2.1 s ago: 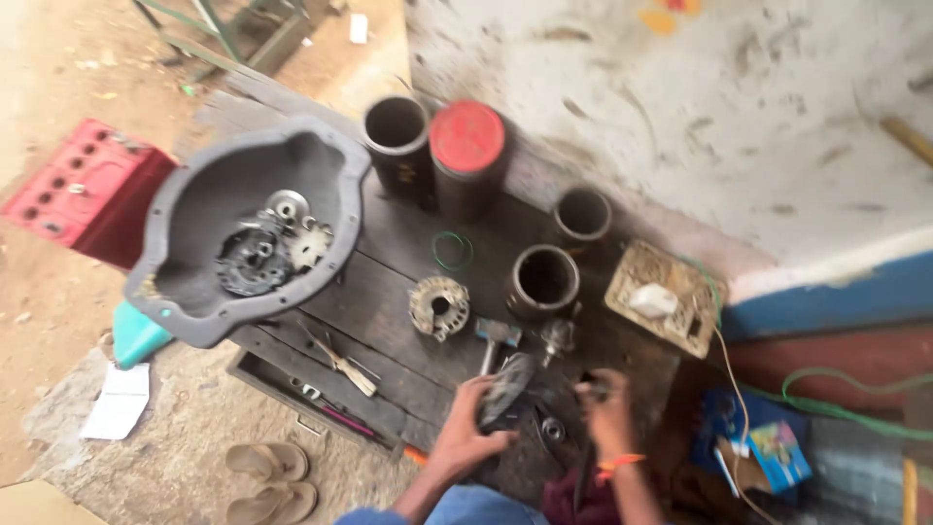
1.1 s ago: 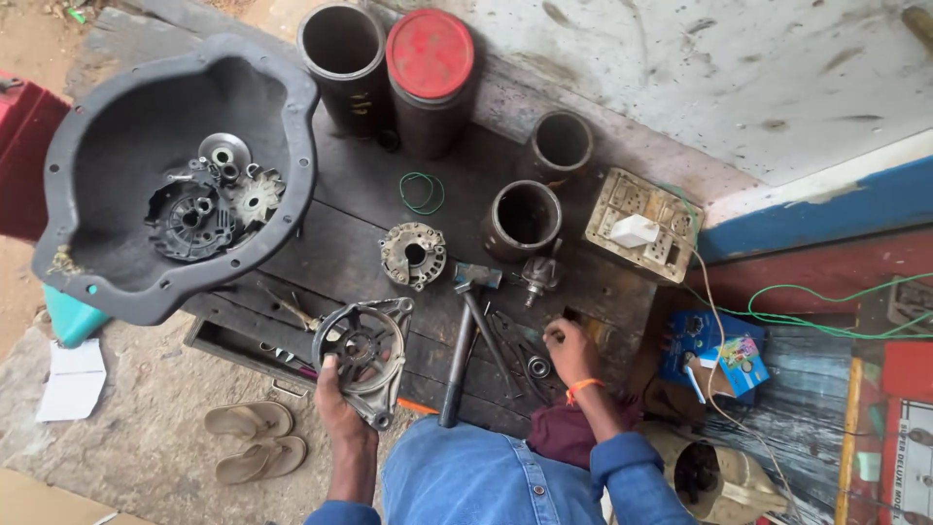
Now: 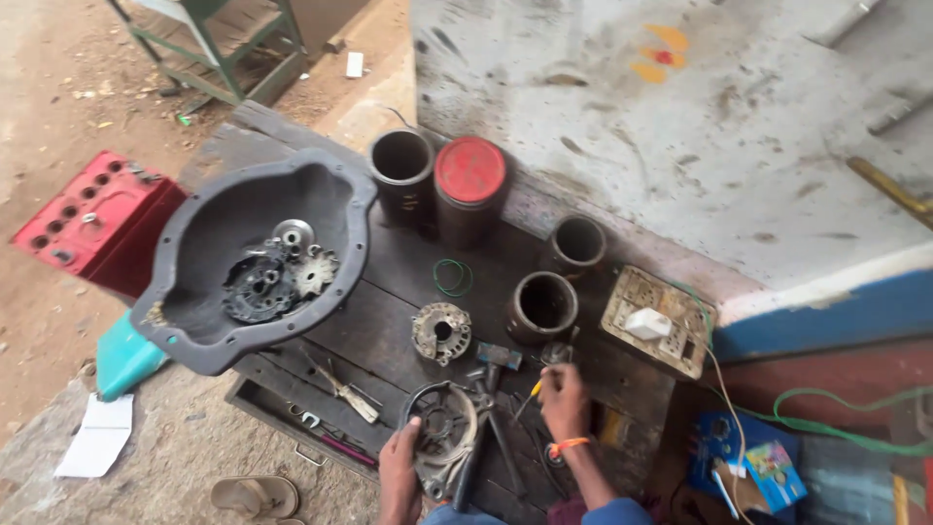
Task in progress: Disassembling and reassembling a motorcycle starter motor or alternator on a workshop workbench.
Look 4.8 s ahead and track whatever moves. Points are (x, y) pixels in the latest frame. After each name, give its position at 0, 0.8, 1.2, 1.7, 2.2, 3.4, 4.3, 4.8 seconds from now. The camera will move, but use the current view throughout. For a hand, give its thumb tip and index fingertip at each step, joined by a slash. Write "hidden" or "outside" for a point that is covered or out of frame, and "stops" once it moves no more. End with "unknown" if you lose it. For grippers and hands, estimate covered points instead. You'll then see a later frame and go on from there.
round metal alternator housing with mounting ears: (443, 433) (578, 422) (603, 428) (601, 418) (589, 412) (578, 413) (596, 428) (595, 428)
small yellow-handled screwdriver: (531, 397) (681, 458) (629, 450) (613, 448) (639, 448) (619, 452) (619, 459) (631, 444)
left hand: (413, 423)/(426, 420) (566, 406)/(558, 389) (579, 418)/(580, 397) (599, 447)/(608, 429) (571, 438)/(572, 410) (555, 463)/(579, 429) (599, 470)/(575, 434) (582, 439)/(572, 404)
right hand: (543, 374)/(546, 377) (713, 471)/(711, 466) (631, 470)/(635, 462) (607, 481)/(608, 465) (637, 468)/(642, 457) (614, 487)/(621, 469) (616, 491)/(615, 480) (652, 456)/(647, 456)

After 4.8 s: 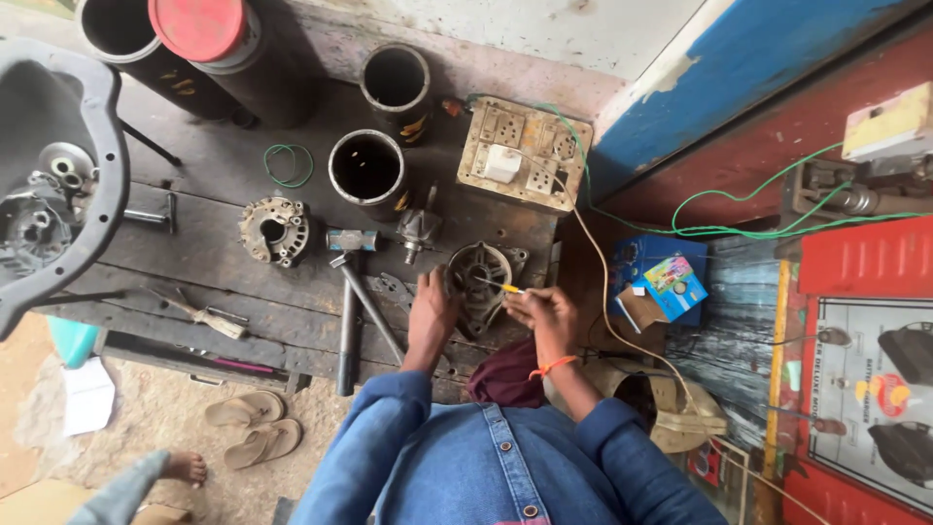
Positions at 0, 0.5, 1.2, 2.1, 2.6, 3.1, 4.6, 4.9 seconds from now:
round metal alternator housing with mounting ears: (480, 280) (506, 285) stops
small yellow-handled screwdriver: (506, 287) (520, 279) (527, 279) (524, 276) (532, 276) (531, 278) (525, 274) (521, 274)
dark metal pliers: (392, 289) (392, 289) (392, 289) (414, 330) (407, 351) (405, 323) (566, 308) (568, 311)
left hand: (460, 296)/(443, 265) (449, 282)/(440, 265) (510, 278)/(516, 274) (510, 273)/(523, 270) (519, 277)/(526, 272) (517, 278)/(521, 275) (513, 280)/(520, 270) (512, 272)/(520, 268)
right hand: (531, 292)/(527, 293) (543, 279)/(540, 276) (549, 296)/(560, 285) (440, 353)/(452, 337) (420, 389)/(415, 367) (419, 356)/(443, 322) (553, 343)/(598, 320) (555, 354)/(597, 321)

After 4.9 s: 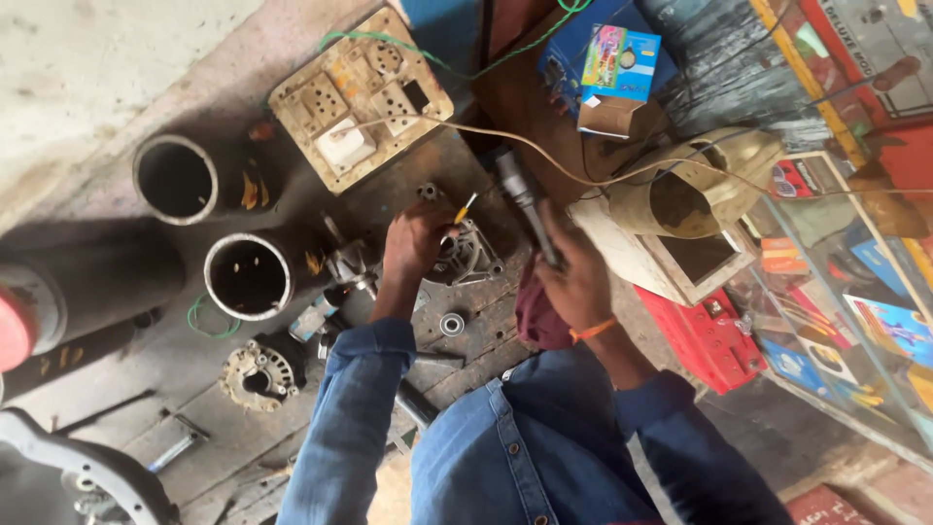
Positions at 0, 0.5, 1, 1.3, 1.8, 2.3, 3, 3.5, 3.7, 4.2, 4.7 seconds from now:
small yellow-handled screwdriver: (461, 214) (453, 204) (451, 206) (450, 211) (452, 212) (463, 218) (460, 214) (455, 200) stops
dark metal pliers: (526, 204) (524, 225) (508, 218) (508, 175) (530, 207) (520, 225) (539, 213) (575, 205) (576, 213) (543, 215) (526, 181)
right hand: (543, 262)/(545, 202) (536, 277)/(542, 220) (525, 265)/(522, 209) (527, 231)/(527, 169) (553, 257)/(545, 198) (544, 276)/(535, 219) (540, 269)/(554, 208) (561, 258)/(583, 210) (569, 255)/(588, 196) (539, 268)/(556, 211) (529, 235)/(544, 182)

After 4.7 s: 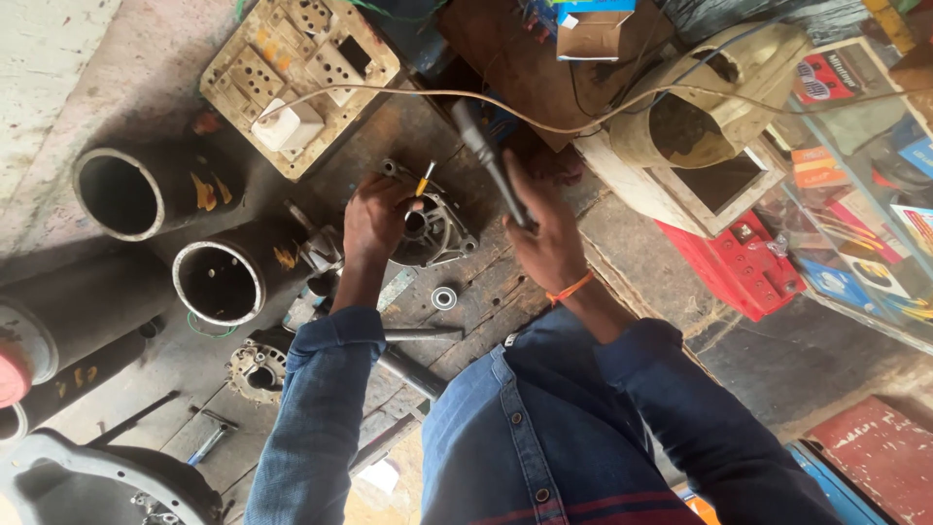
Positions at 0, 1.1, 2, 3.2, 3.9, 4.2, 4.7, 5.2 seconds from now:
small yellow-handled screwdriver: (421, 185) (415, 182) (415, 188) (408, 198) (400, 202) (384, 202) (370, 230) (379, 241)
dark metal pliers: (491, 160) (498, 182) (509, 135) (455, 176) (462, 119) (460, 157) (461, 166) (409, 183)
left hand: (421, 202)/(416, 188) (419, 199)/(410, 187) (414, 210)/(407, 175) (415, 214)/(407, 207) (408, 217)/(400, 207) (403, 218)/(393, 215) (392, 228)/(385, 233) (395, 241)/(394, 245)
right hand: (507, 217)/(511, 158) (522, 237)/(513, 171) (533, 186)/(530, 135) (507, 215)/(467, 163) (514, 164)/(473, 104) (518, 194)/(467, 141) (517, 197)/(465, 150) (473, 184)/(400, 168)

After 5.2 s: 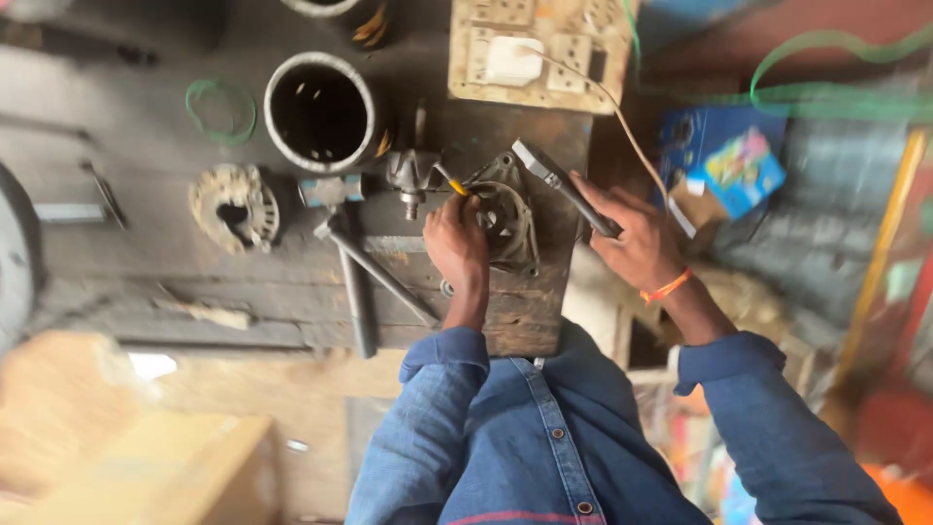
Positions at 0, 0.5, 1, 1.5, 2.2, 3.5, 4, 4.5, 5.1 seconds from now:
round metal alternator housing with mounting ears: (499, 222) (499, 222) (499, 222) (499, 222) (499, 222) (481, 244) (475, 220) (491, 226) (478, 212)
small yellow-handled screwdriver: (456, 185) (461, 185) (467, 188) (464, 187) (472, 194) (421, 250) (438, 263) (472, 250) (452, 241)
dark metal pliers: (561, 185) (509, 156) (484, 153) (485, 149) (566, 142) (514, 197) (476, 192) (556, 198) (552, 185)
left hand: (471, 200)/(462, 200) (474, 201)/(468, 201) (482, 213)/(469, 198) (478, 207)/(472, 204) (493, 206)/(484, 197) (447, 249)/(422, 248) (474, 263)/(446, 270) (511, 260)/(476, 264) (501, 257)/(456, 252)
right hand: (601, 234)/(575, 172) (566, 188)/(513, 138) (548, 172)/(486, 132) (551, 164)/(484, 129) (615, 181)/(572, 123) (518, 260)/(521, 228) (516, 215)/(499, 189) (579, 239)/(567, 214) (557, 233)/(570, 208)

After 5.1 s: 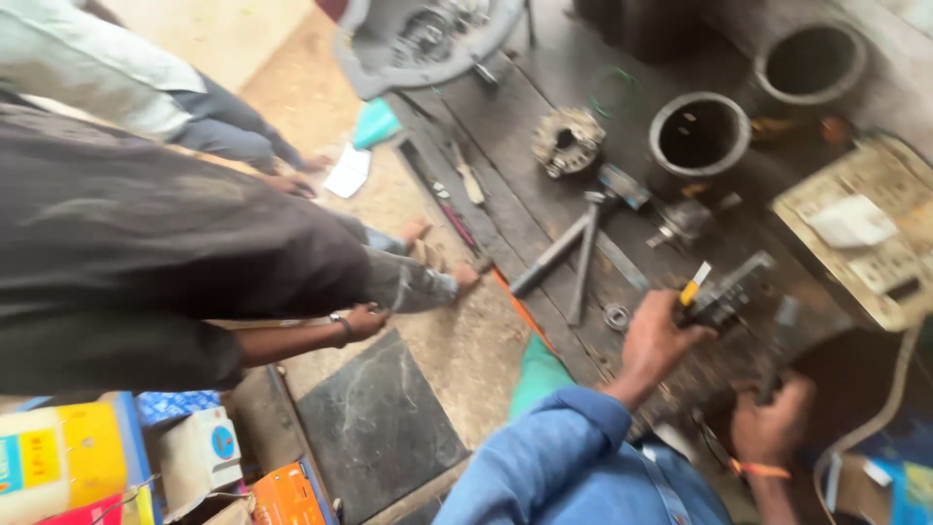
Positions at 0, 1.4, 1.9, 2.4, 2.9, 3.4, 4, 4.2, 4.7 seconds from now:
round metal alternator housing with mounting ears: (725, 296) (786, 333) (783, 332) (776, 329) (783, 328) (779, 330) (777, 328) (774, 323) (764, 323)
small yellow-handled screwdriver: (690, 290) (763, 320) (757, 315) (758, 312) (747, 311) (747, 312) (745, 312) (744, 309) (742, 305)
dark metal pliers: (777, 347) (773, 396) (769, 396) (771, 399) (764, 397) (763, 395) (775, 385) (851, 366) (824, 390)
left hand: (711, 333)/(679, 301) (746, 321)/(770, 311) (761, 316)/(768, 301) (740, 305)/(770, 304) (744, 315)/(761, 307) (744, 314)/(756, 308) (738, 313)/(753, 305) (738, 311)/(752, 302) (729, 311)/(748, 301)
right hand: (737, 379)/(771, 375) (747, 427)/(774, 419) (746, 430)/(779, 421) (747, 434)/(780, 423) (741, 438)/(777, 423) (745, 443)/(778, 422) (755, 430)/(791, 415) (815, 399)/(880, 406) (779, 425)/(836, 426)

